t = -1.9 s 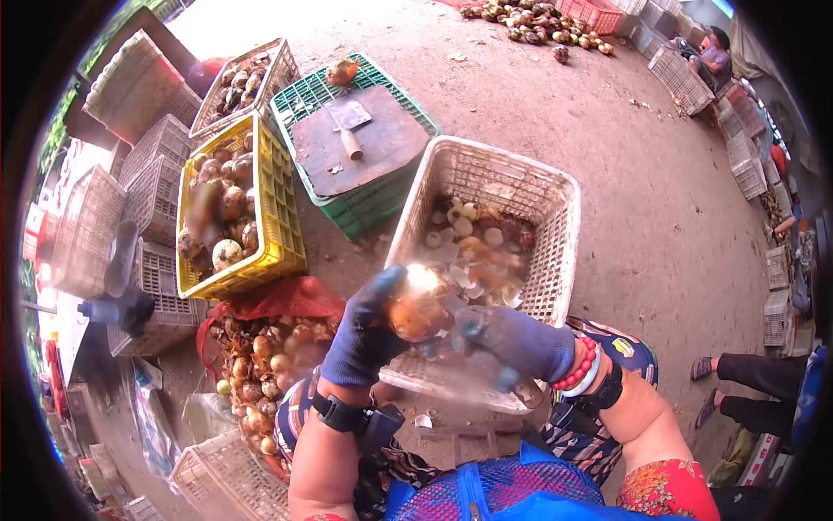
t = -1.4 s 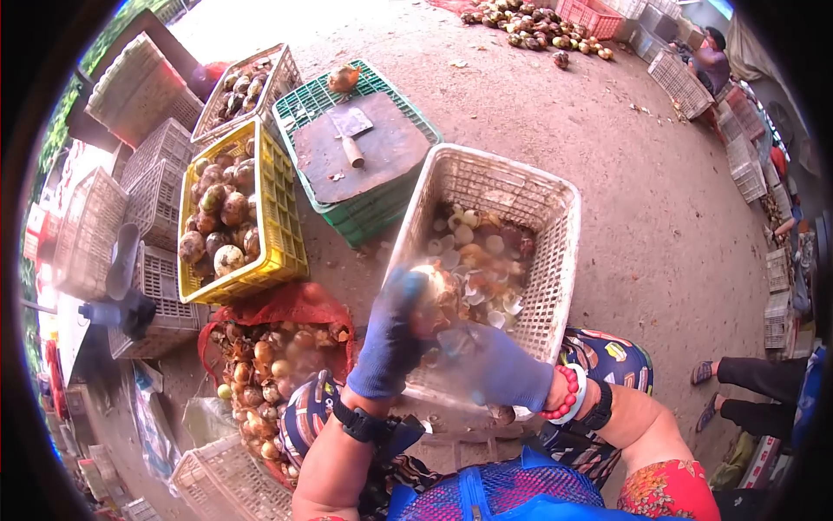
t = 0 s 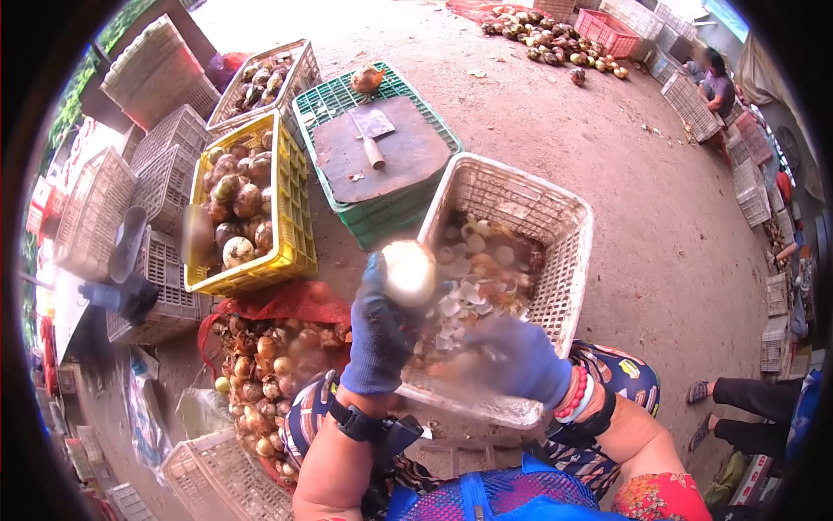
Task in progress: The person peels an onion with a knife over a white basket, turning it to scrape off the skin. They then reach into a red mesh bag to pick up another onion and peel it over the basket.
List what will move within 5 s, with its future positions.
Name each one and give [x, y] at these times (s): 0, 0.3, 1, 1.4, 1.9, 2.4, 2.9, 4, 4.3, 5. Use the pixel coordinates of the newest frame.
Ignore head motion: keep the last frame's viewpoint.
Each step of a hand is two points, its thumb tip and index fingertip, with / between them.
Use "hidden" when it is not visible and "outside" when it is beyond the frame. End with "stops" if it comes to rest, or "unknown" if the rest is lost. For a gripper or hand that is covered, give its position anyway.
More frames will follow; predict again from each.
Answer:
onion, brown skin peeled to white: [407, 274] [471, 301] [515, 282] [492, 286] [449, 310] [450, 299] [470, 312] [432, 289] [444, 289] [452, 301]
curved paring knife: hidden [502, 262] [543, 253] [523, 262] [567, 260] [487, 313] hidden [481, 299] [479, 308] [473, 325]
left hand: [401, 269]/[416, 255] [467, 318]/[464, 285] [465, 312]/[457, 303] [483, 308]/[494, 296] [449, 345]/[447, 314] [447, 316]/[446, 273] [476, 337]/[468, 291] [445, 320]/[414, 258] [459, 320]/[423, 259] [457, 325]/[441, 275]
right hand: [467, 360]/[471, 340] [502, 286]/[489, 270] [566, 285]/[521, 247] [492, 318]/[516, 266] [567, 243]/[538, 238] [494, 333]/[498, 299] [499, 324]/[495, 299] [478, 332]/[478, 319] [479, 335]/[478, 317] [495, 326]/[495, 293]

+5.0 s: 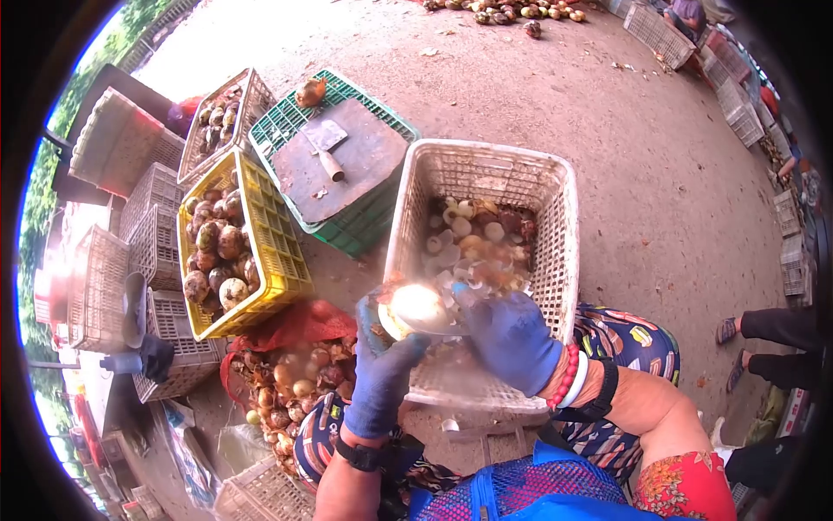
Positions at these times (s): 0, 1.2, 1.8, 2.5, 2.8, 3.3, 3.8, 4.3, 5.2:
onion, brown skin peeled to white: [415, 311] [388, 302] [406, 304] [429, 322] [427, 323] [428, 324] [426, 324] [399, 300] [442, 286]
curved paring knife: [445, 330] [456, 285] [476, 263] [450, 281] [444, 280] [459, 275] [457, 278] [481, 262] [471, 252]
left hand: [423, 336]/[400, 285] [406, 329]/[368, 277] [411, 332]/[388, 276] [450, 354]/[409, 288] [447, 349]/[408, 289] [451, 355]/[405, 288] [444, 355]/[411, 291] [358, 311]/[414, 277] [429, 313]/[434, 283]
right hand: [471, 325]/[462, 292] [451, 326]/[443, 312] [464, 319]/[460, 256] [458, 332]/[458, 309] [461, 334]/[458, 308] [465, 327]/[450, 312] [448, 336]/[437, 300] [481, 299]/[486, 269] [476, 302]/[456, 256]

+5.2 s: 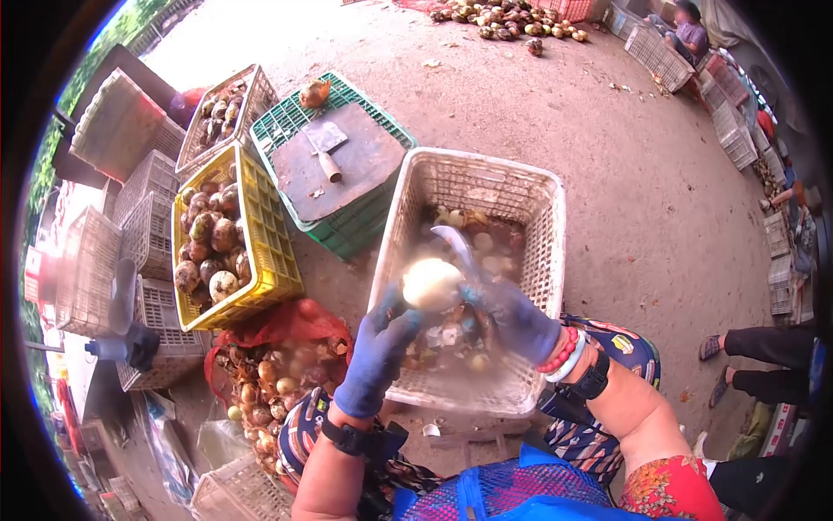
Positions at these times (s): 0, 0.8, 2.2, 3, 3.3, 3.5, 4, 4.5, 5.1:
onion, brown skin peeled to white: [432, 285] [431, 315] [439, 306] [438, 307] [447, 317] [436, 307] [405, 315] stops
curved paring knife: [462, 254] [446, 277] [448, 267] [453, 262] [445, 271] [448, 269] [433, 281] stops
left hand: [419, 310]/[424, 283] [419, 335]/[432, 310] [418, 335]/[398, 304] [419, 342]/[410, 320] [341, 295]/[351, 278] [366, 291]/[348, 257] [431, 308]/[382, 269] [391, 300]/[398, 293] [394, 305]/[401, 303]
right hand: [465, 301]/[447, 258] [451, 335]/[441, 287] [456, 334]/[438, 292] [458, 331]/[431, 284] [452, 342]/[435, 323] [465, 328]/[434, 301] [433, 348]/[421, 305] [424, 337]/[425, 297] [423, 335]/[422, 286]

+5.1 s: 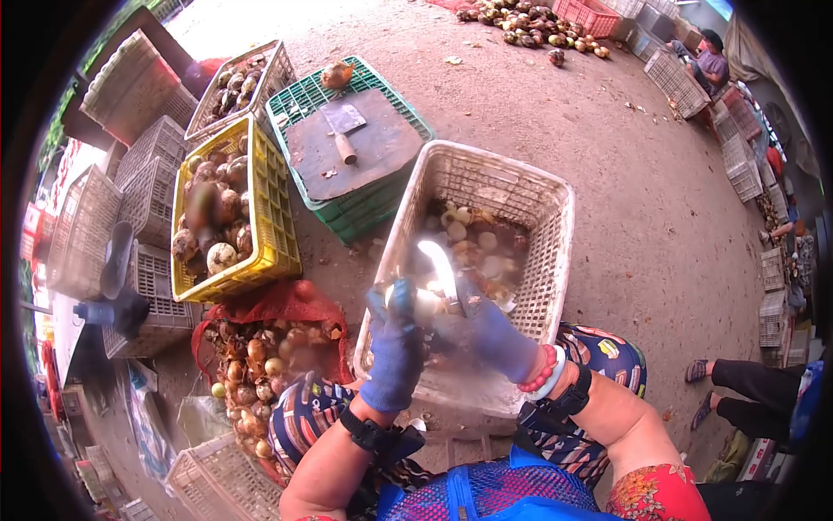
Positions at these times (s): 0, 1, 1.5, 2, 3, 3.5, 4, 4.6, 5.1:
onion, brown skin peeled to white: [411, 305] [380, 309] [414, 330] [418, 331] hidden hidden hidden hidden hidden
curved paring knife: [445, 274] [477, 255] [439, 290] [438, 297] [442, 317] [445, 303] [556, 211] hidden hidden
left hand: [407, 289]/[412, 289] [399, 311]/[401, 282] [432, 335]/[411, 305] [435, 337]/[413, 310] [291, 490]/[297, 492] [296, 463]/[294, 462] [341, 436]/[332, 427] [326, 425]/[316, 419] [284, 408]/[269, 400]
right hand: [432, 323]/[435, 274] [473, 307]/[460, 287] [448, 350]/[452, 317] [443, 340]/[437, 306] [466, 333]/[461, 324] [455, 319]/[458, 315] [567, 240]/[562, 233] [614, 246]/[596, 246] [616, 247]/[599, 246]

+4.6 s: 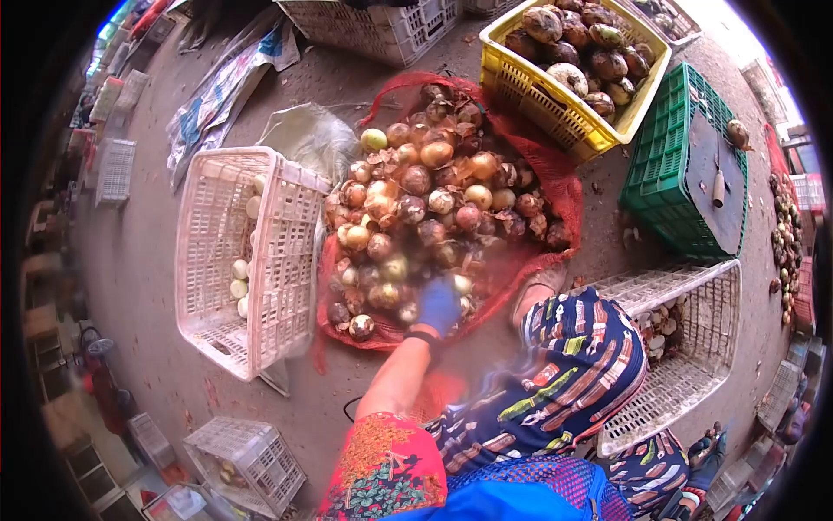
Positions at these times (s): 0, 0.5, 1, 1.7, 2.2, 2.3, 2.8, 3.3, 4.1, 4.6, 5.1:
yellow-green onion with golden skin: [357, 237] [357, 237] [357, 237] [357, 237] [357, 237] [357, 237] [357, 237] [357, 237] [357, 237] [361, 233] [375, 225]
left hand: [458, 294]/[453, 278] [448, 240]/[441, 215] [432, 320]/[429, 304] [463, 337]/[464, 312] [451, 286]/[452, 272] [461, 288]/[462, 270] [404, 260]/[384, 244] [385, 284]/[382, 268] [476, 286]/[468, 264] [372, 233]/[354, 219] [401, 257]/[389, 228]

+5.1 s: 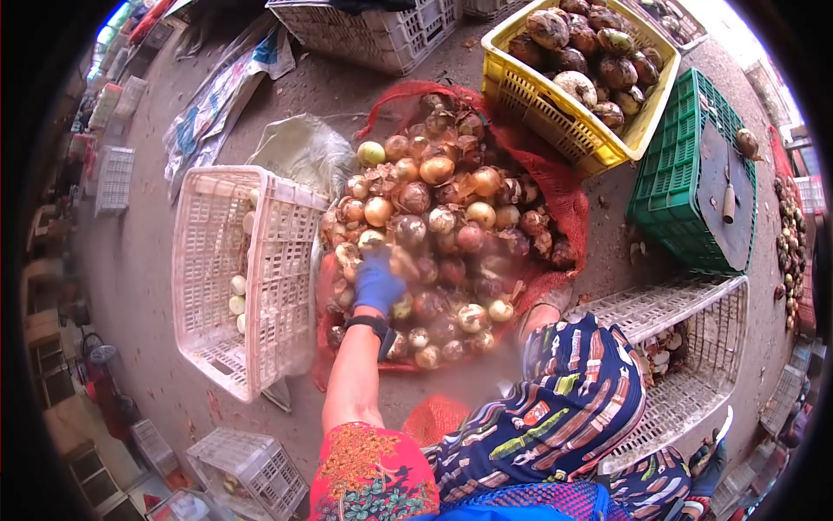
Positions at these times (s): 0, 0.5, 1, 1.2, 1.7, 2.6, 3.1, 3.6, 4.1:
curved paring knife: [725, 425] [747, 432] [760, 412] [749, 412] [745, 427] [748, 407] [723, 394] [737, 412] [706, 413]
yellow-green onion with golden skin: [372, 245] [431, 297] [753, 461] [744, 449] [734, 440] [730, 420] [743, 404] [753, 417] [733, 415]
left hand: [400, 279]/[387, 248] [409, 305]/[414, 291] [743, 476]/[767, 440] [738, 449]/[752, 434] [697, 386]/[711, 371] [718, 426]/[727, 400] [742, 389]/[735, 375] [752, 413]/[744, 378] [716, 429]/[726, 390]
right hand: [723, 441]/[717, 430] [732, 442]/[727, 436] [740, 448]/[729, 424] [732, 440]/[720, 428] [735, 448]/[731, 417] [727, 424]/[736, 409] [708, 416]/[708, 402] [730, 420]/[738, 405] [696, 424]/[730, 399]

